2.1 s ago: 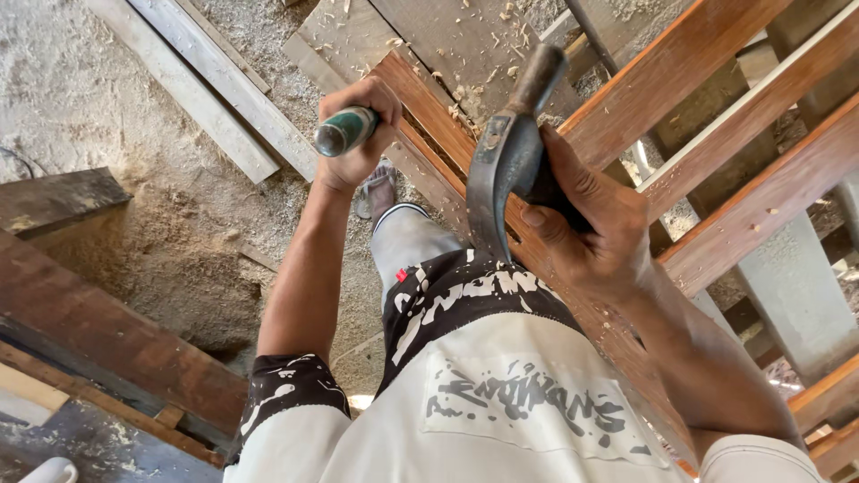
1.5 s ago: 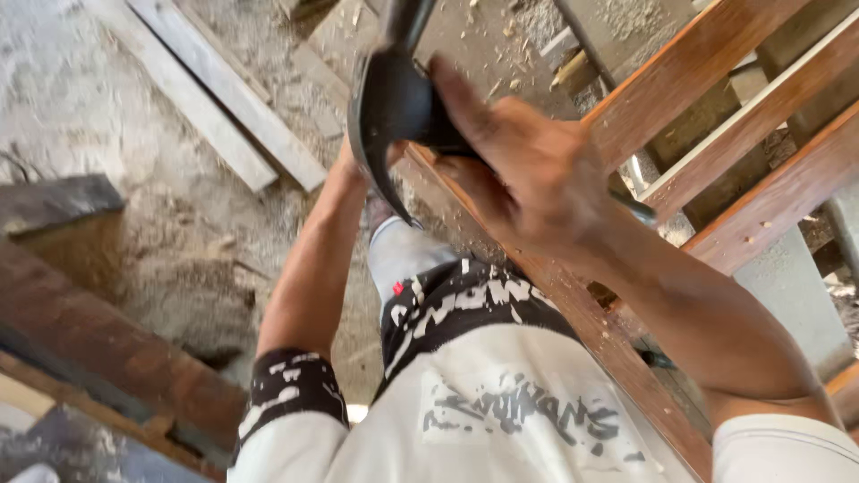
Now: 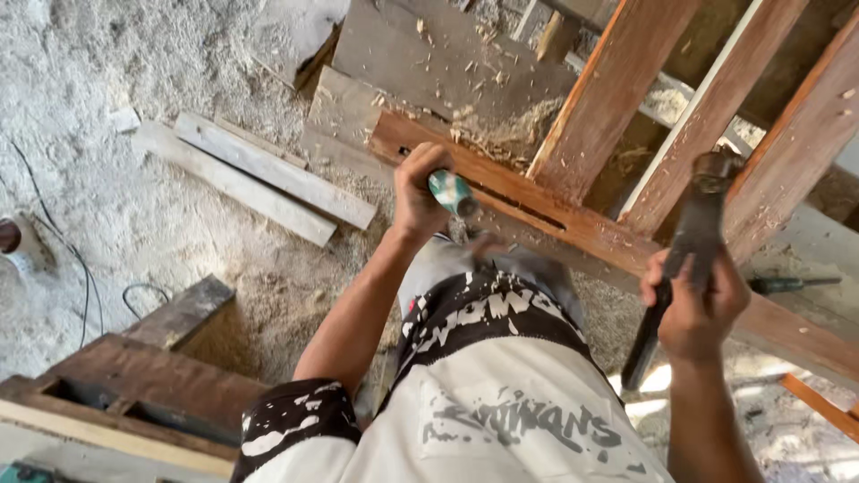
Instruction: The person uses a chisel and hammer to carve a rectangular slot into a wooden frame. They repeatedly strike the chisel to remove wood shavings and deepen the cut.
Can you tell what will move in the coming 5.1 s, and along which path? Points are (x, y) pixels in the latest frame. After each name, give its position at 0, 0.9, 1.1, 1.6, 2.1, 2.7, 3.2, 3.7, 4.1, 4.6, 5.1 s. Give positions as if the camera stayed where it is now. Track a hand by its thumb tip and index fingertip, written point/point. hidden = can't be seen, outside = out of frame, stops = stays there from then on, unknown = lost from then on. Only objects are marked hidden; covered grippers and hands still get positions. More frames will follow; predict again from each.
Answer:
chisel with green and white handle: (440, 182) (419, 150) (371, 132) (519, 248) (517, 228) (511, 217) (516, 209) (514, 212) (512, 212) (503, 216) (444, 136)
black claw hammer: (682, 262) (727, 316) (712, 321) (677, 323) (644, 351) (636, 346) (639, 343) (641, 337) (624, 332) (557, 278) (590, 300)
left hand: (441, 152)/(441, 153) (452, 164)/(439, 139) (407, 120)/(382, 111) (537, 261)/(540, 232) (532, 242)/(537, 223) (530, 229)/(534, 206) (540, 229)/(529, 203) (534, 224)/(526, 208) (527, 225)/(527, 204) (523, 218)/(512, 209) (470, 166)/(476, 162)
right hand: (679, 244)/(676, 222) (729, 317)/(728, 312) (714, 317)/(697, 322) (700, 333)/(675, 298) (652, 357)/(644, 346) (641, 348)/(639, 332) (675, 360)/(633, 346) (648, 330)/(634, 306) (632, 323)/(611, 308) (573, 282)/(583, 265) (604, 296)/(587, 291)

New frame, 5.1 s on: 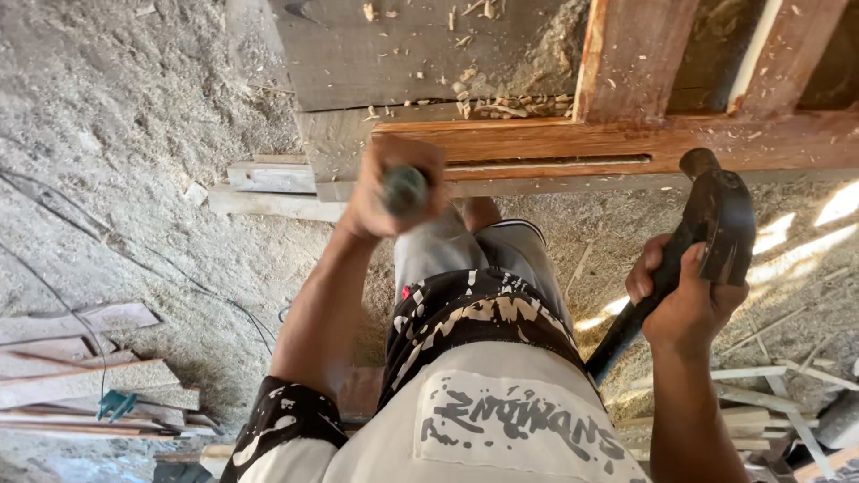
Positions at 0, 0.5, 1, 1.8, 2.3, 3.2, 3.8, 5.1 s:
chisel with green and white handle: (403, 186) (530, 236) (493, 210) (516, 194) (510, 171) (493, 246) (327, 216) (324, 156)
black claw hammer: (682, 255) (699, 282) (734, 351) (641, 265) (642, 249) (700, 285) (673, 272) (667, 273)
left hand: (443, 204)/(454, 185) (544, 232)/(538, 232) (506, 219)/(506, 202) (534, 199)/(529, 186) (525, 181)/(519, 173) (509, 249)/(507, 243) (366, 210)/(356, 206) (306, 164)/(309, 156)
right hand: (699, 249)/(678, 241) (721, 284)/(696, 272) (793, 376)/(740, 327) (705, 304)/(717, 260) (647, 248)/(641, 225) (720, 287)/(707, 270) (680, 273)/(665, 255) (675, 282)/(661, 247)

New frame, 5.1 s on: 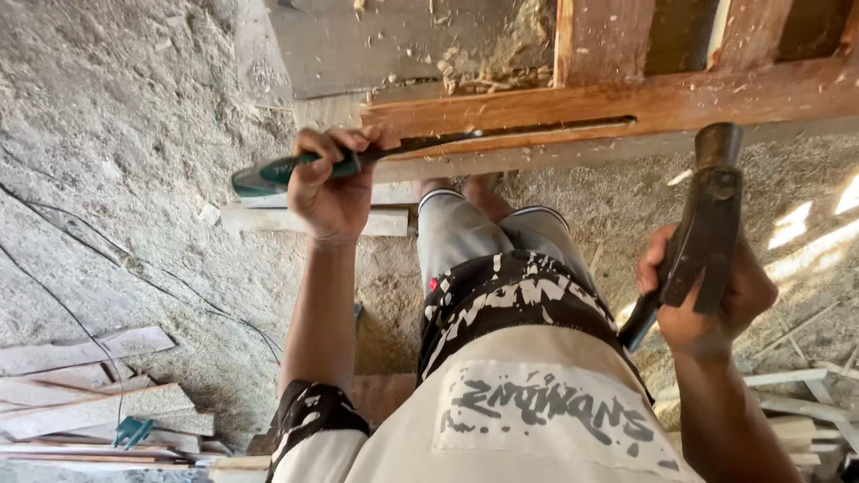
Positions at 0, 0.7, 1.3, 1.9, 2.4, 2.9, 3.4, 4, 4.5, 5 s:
chisel with green and white handle: (342, 161) (365, 191) (300, 202) (374, 225) (386, 222) (379, 223) (385, 216) (348, 210) (386, 197) (379, 184)
black claw hammer: (687, 248) (691, 261) (678, 261) (608, 270) (481, 301) (470, 335) (561, 288) (623, 269) (539, 293) (465, 343)
left hand: (326, 169)/(328, 162) (396, 181)/(391, 186) (339, 195)/(328, 192) (404, 214)/(399, 221) (415, 219)/(406, 222) (412, 209)/(404, 212) (390, 242)/(412, 218) (387, 204)/(375, 201) (416, 182)/(404, 189) (407, 187)/(392, 190)
right hand: (696, 256)/(679, 224) (697, 270)/(689, 217) (681, 276)/(678, 218) (609, 295)/(594, 260) (434, 337)/(387, 305) (415, 358)/(373, 328) (542, 311)/(557, 267) (618, 293)/(634, 246) (512, 316)/(505, 281) (456, 371)/(433, 355)

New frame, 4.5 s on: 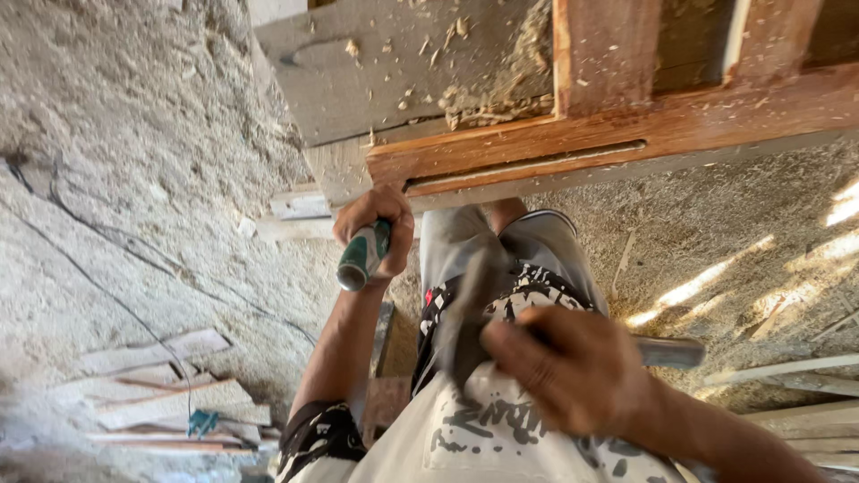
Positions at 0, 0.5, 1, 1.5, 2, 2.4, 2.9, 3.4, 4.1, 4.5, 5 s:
chisel with green and white handle: (376, 235) (367, 225) (394, 230) (543, 288) (528, 234) (522, 206) (536, 200) (528, 192) (538, 189) (536, 179) (448, 237)
black claw hammer: (523, 338) (437, 407) (478, 313) (758, 336) (772, 334) (836, 364) (792, 318) (626, 244) (648, 258) (691, 251) (743, 270)
left hand: (405, 218)/(393, 225) (394, 226)/(381, 228) (420, 208)/(403, 213) (568, 290)/(553, 278) (558, 216)/(533, 213) (553, 192)/(528, 188) (557, 197)/(538, 185) (558, 176)/(534, 176) (563, 169)/(550, 164) (553, 168)/(539, 165) (484, 242)/(465, 227)
right hand: (498, 359)/(488, 327) (433, 428)/(397, 431) (426, 340)/(379, 316) (741, 321)/(751, 277) (770, 334)/(793, 293) (836, 374)/(803, 317) (758, 303)/(754, 259) (662, 248)/(647, 245) (684, 238)/(659, 239) (686, 229)/(665, 229) (762, 284)/(764, 250)

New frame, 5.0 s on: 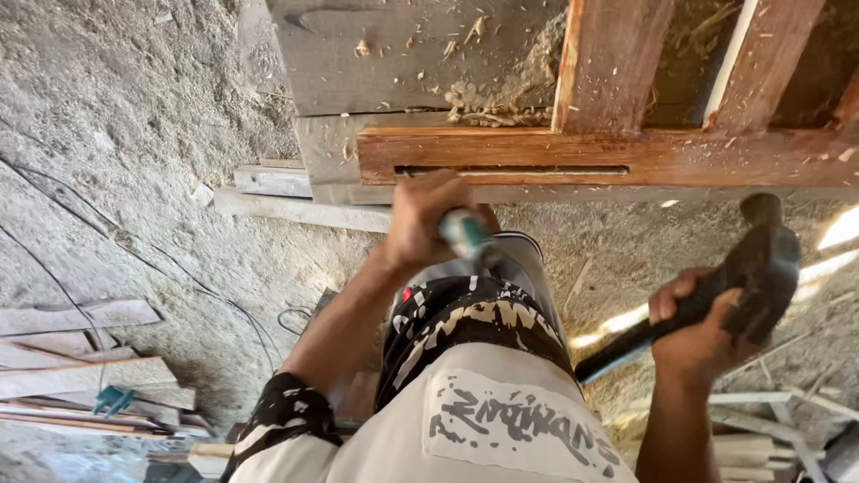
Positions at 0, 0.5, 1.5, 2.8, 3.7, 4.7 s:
chisel with green and white handle: (454, 223) (549, 221) (507, 216) (515, 233) (522, 207) (537, 172)
black claw hammer: (711, 295) (744, 327) (733, 383) (714, 390) (678, 320) (684, 255)
left hand: (487, 233)/(474, 215) (586, 215)/(574, 203) (546, 225)/(521, 210) (538, 227)/(526, 215) (551, 196)/(533, 186) (557, 174)/(546, 157)
right hand: (727, 309)/(731, 280) (781, 334)/(760, 293) (737, 395)/(740, 373) (740, 405)/(725, 346) (691, 321)/(663, 304) (685, 234)/(656, 241)

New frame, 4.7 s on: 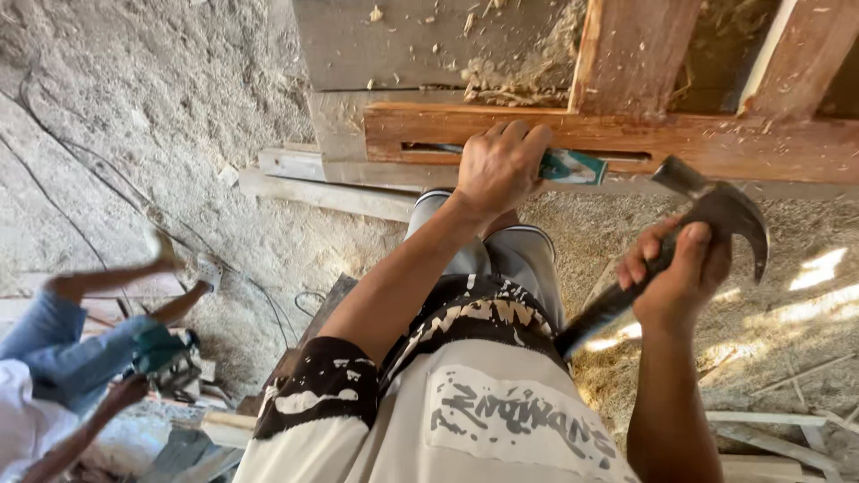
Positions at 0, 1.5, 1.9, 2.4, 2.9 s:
chisel with green and white handle: (526, 161) (364, 155) (347, 129) (258, 190) (303, 172)
black claw hammer: (678, 244) (711, 290) (706, 285) (693, 279) (679, 281)
left hand: (548, 162)/(535, 145) (389, 146)/(372, 132) (364, 125)/(355, 129) (277, 155)/(279, 176) (331, 144)/(328, 162)
right hand: (679, 223)/(650, 231) (709, 264)/(697, 257) (703, 262)/(687, 266) (691, 263)/(685, 236) (669, 275)/(667, 246)

